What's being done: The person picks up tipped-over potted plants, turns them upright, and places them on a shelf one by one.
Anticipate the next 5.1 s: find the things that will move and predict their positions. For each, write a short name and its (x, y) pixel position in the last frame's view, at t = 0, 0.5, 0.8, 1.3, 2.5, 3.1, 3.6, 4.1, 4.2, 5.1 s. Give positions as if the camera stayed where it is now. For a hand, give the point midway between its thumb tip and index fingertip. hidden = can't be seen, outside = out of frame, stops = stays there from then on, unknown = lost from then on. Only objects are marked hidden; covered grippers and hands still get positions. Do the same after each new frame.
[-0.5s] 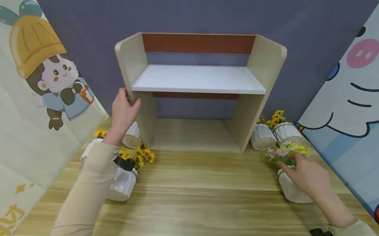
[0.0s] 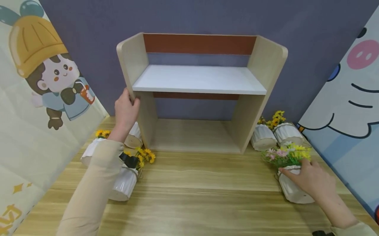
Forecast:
white pot of mixed colorful flowers: (294, 178) (294, 177) (293, 177) (293, 175) (281, 165) (284, 166) (290, 170) (296, 174) (296, 174) (292, 163)
right hand: (297, 167) (298, 171) (297, 172) (297, 173) (289, 162) (295, 162) unknown

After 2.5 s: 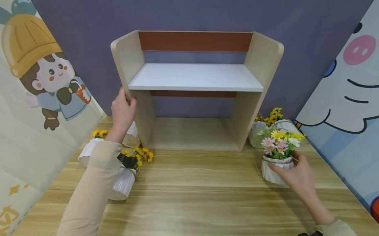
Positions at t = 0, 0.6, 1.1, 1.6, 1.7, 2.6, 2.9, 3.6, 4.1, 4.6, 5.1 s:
white pot of mixed colorful flowers: (278, 161) (281, 163) (287, 167) (293, 170) (293, 170) (289, 160) (288, 159) (285, 160) (283, 158) (275, 149) (264, 133)

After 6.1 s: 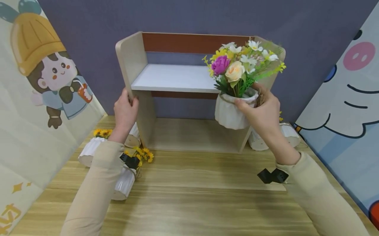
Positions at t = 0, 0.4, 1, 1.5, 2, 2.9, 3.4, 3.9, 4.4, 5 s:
white pot of mixed colorful flowers: (236, 101) (220, 82) (200, 70) (185, 68) (172, 64) (161, 59) stops
right hand: (245, 90) (228, 71) (204, 60) (187, 57) (173, 54) (164, 49) (167, 48) (171, 64) (173, 79) (191, 106)

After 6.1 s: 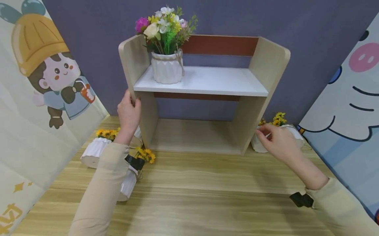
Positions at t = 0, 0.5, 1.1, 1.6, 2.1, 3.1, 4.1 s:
white pot of yellow sunflowers: (260, 138) (260, 138) (260, 138) (261, 135) (261, 134) (266, 139) (274, 147)
right hand: (260, 132) (273, 133) (269, 133) (263, 129) (259, 128) (270, 138) (283, 149)

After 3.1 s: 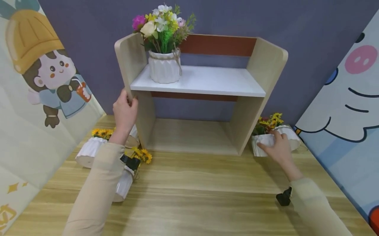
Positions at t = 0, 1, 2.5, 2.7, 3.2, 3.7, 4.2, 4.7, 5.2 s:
white pot of yellow sunflowers: (263, 140) (271, 147) (275, 150) (274, 150) (273, 149) (272, 149) (274, 148) (276, 147) (277, 144)
right hand: (267, 139) (280, 150) (282, 147) (282, 145) unknown

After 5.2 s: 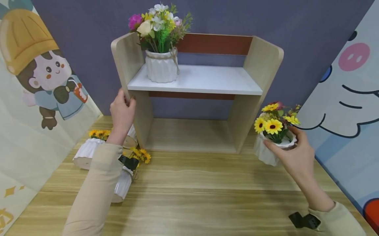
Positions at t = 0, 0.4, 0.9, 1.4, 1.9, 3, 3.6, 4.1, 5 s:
white pot of yellow sunflowers: (275, 142) (270, 134) (261, 116) (249, 97) (247, 78) (222, 67) (213, 65) (203, 61) (197, 60)
right hand: (281, 135) (275, 126) (266, 106) (255, 84) (254, 64) (227, 54) (216, 52) (206, 48) (201, 45)

